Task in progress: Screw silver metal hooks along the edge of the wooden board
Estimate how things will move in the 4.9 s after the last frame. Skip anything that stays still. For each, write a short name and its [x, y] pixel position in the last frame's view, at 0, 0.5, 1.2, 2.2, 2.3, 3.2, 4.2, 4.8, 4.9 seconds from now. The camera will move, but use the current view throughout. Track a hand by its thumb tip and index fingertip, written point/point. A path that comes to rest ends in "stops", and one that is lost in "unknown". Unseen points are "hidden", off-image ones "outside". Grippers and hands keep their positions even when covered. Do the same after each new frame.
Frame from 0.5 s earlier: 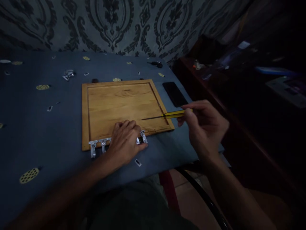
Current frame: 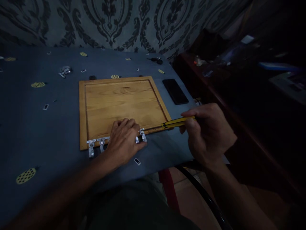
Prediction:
yellow and black screwdriver: [171, 123] [168, 124] [159, 118] [157, 117] [158, 118] stops
right hand: [184, 117]/[178, 116] [177, 119]/[173, 117] [158, 116]/[161, 109] [162, 112]/[158, 103] [160, 113]/[159, 107] [163, 117]/[159, 103] [155, 118]/[154, 107] [151, 122]/[155, 119] [147, 122]/[157, 120]

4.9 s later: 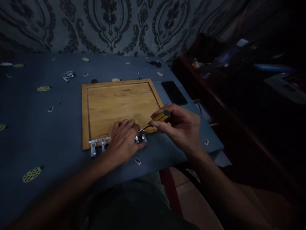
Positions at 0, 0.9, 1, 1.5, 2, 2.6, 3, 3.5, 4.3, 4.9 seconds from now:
yellow and black screwdriver: [156, 119] [158, 120] [159, 120] [156, 123] [175, 121] [153, 139] [153, 140] stops
left hand: [144, 142]/[139, 133] [145, 142]/[139, 134] [145, 142]/[139, 134] [145, 141]/[139, 134] [144, 142]/[138, 134] [144, 141]/[138, 133] [144, 140]/[139, 134] [136, 148]/[135, 136] [143, 142]/[139, 134] [144, 141]/[139, 134]
right hand: [146, 122]/[156, 120] [151, 120]/[153, 118] [150, 120]/[155, 121] [150, 122]/[155, 125] [176, 116]/[169, 120] [147, 141]/[140, 129] [145, 142]/[138, 132] [145, 143]/[139, 131] stops

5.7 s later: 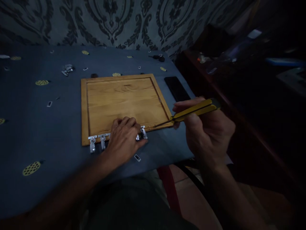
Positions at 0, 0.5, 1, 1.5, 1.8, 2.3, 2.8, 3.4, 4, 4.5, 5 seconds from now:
yellow and black screwdriver: [184, 115] [165, 116] [163, 117] [161, 117] [161, 119] [159, 116] [158, 118] [168, 116] [162, 116] [159, 116] [158, 115]
right hand: [183, 111]/[174, 105] [164, 114]/[159, 115] [162, 115]/[158, 115] [153, 117]/[156, 118] [153, 120]/[151, 114] [147, 114]/[159, 119] [152, 117]/[149, 116] [171, 109]/[166, 110] [160, 112]/[158, 112] [158, 114]/[156, 110] [152, 113]/[156, 111]

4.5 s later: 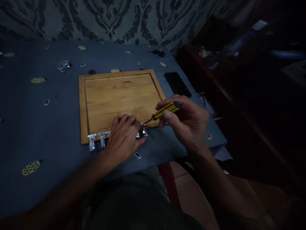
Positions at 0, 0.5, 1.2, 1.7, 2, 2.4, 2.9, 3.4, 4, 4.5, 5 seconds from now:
yellow and black screwdriver: [160, 113] [159, 111] [185, 110] [167, 112] [163, 112] [160, 114] [187, 110] [168, 116] [158, 115] [162, 116] [163, 116]
right hand: [159, 110]/[157, 106] [153, 109]/[157, 107] [192, 104]/[178, 104] [172, 104]/[165, 106] [166, 106]/[161, 107] [157, 112]/[151, 107] [194, 107]/[183, 103] [169, 111]/[164, 110] [155, 114]/[151, 109] [161, 113]/[162, 115] unknown

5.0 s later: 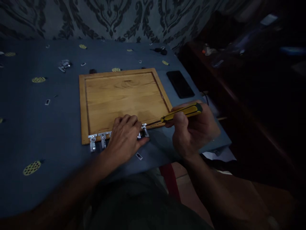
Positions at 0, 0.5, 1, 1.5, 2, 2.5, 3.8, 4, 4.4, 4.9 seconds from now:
yellow and black screwdriver: [166, 116] [166, 115] [163, 113] [161, 114] [174, 113] [165, 114] [170, 115] [168, 114] [164, 115] [162, 113]

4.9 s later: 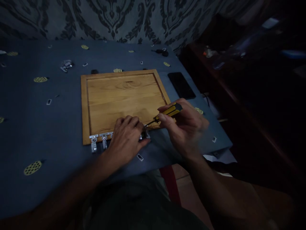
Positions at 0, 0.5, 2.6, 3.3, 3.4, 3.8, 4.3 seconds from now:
yellow and black screwdriver: [164, 115] [181, 115] [180, 117] [167, 118] [166, 117] [166, 116] [198, 114]
right hand: [157, 112]/[157, 116] [177, 110]/[172, 111] [176, 113]/[170, 113] [157, 115]/[160, 117] [156, 115]/[158, 117] [156, 116]/[157, 120] [190, 111]/[186, 110]

